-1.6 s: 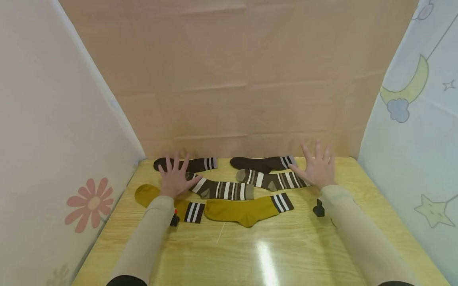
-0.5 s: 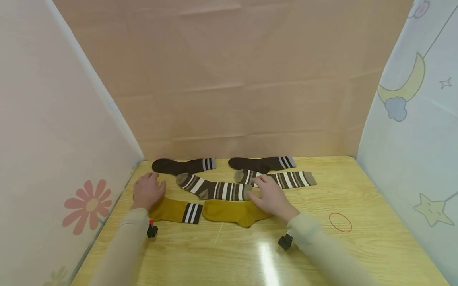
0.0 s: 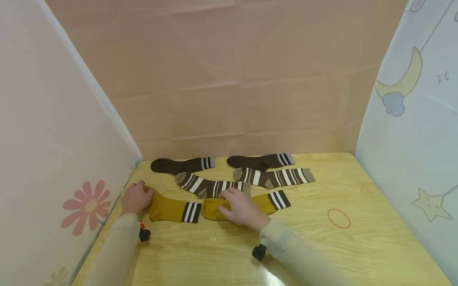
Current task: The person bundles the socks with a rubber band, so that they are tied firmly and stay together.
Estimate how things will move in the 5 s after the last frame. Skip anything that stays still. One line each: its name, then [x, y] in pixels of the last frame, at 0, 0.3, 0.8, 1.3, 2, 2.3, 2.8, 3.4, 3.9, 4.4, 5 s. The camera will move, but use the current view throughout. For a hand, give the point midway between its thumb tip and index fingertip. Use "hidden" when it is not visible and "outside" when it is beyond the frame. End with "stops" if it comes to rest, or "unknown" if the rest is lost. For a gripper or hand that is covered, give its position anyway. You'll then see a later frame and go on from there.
mustard yellow sock with striped cuff: [165, 208] [165, 208] [165, 208] [164, 208] [164, 208] [163, 208] [160, 209] [158, 202] [169, 195] [183, 195] [199, 194]
left hand: [147, 189] [141, 191] [136, 195] [134, 198] [131, 198] [128, 197] [127, 198] [124, 190] [133, 186] [149, 186] [163, 189]
right hand: [221, 205] [208, 215] [201, 222] [198, 222] [196, 222] [194, 221] [191, 220] [193, 213] [207, 201] [224, 197] [244, 196]

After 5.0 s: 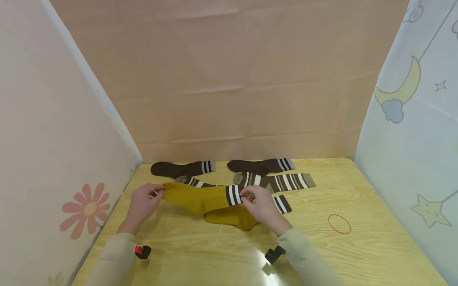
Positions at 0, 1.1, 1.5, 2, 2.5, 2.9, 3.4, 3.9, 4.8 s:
mustard yellow sock with striped cuff: [201, 199] [231, 202] [240, 205] [246, 207] [249, 211] stops
left hand: [164, 192] [193, 203] [201, 207] [209, 210] stops
right hand: [244, 200] [280, 195] [286, 196] [293, 199] [298, 201] [298, 203] [292, 203] [291, 206] [291, 209]

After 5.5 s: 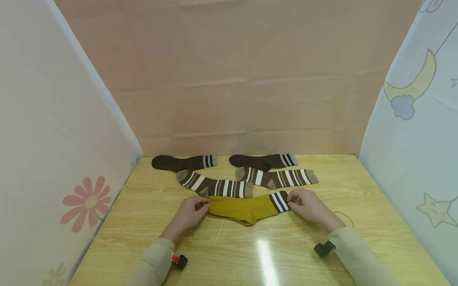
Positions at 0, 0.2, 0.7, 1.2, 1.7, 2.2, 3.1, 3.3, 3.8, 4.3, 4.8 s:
left hand: [211, 207] [212, 207] [210, 205] [201, 198] [188, 188] [183, 180] [183, 179] [183, 179] [185, 180] [183, 181] [181, 181]
right hand: [293, 206] [294, 204] [287, 200] [272, 198] [260, 197] [253, 195] [251, 195] stops

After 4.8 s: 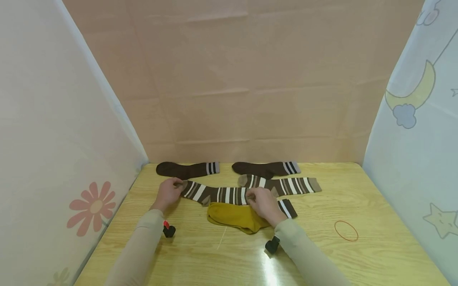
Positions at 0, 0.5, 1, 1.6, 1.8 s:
right hand: [251, 201] [251, 199] [251, 195] [256, 189] [259, 186]

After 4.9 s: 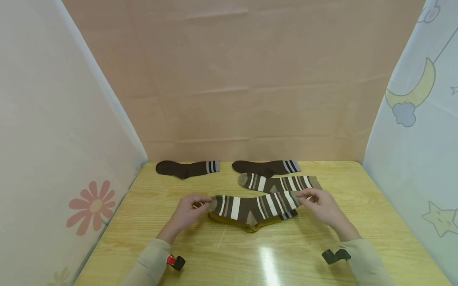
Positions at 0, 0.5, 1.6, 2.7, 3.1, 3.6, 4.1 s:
left hand: [213, 205] [215, 207] [215, 209] [214, 208] [216, 202] [225, 196] [238, 190]
right hand: [302, 199] [301, 204] [298, 211] [301, 209] [308, 204] [316, 196] [319, 190]

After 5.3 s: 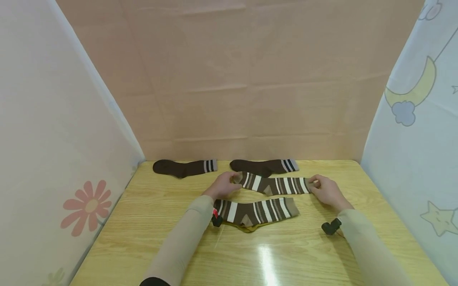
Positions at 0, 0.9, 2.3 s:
brown and white striped sock: [272, 185] [269, 188] [259, 185]
left hand: [244, 182] [238, 183] [225, 182]
right hand: [314, 186] [312, 187] [304, 179]

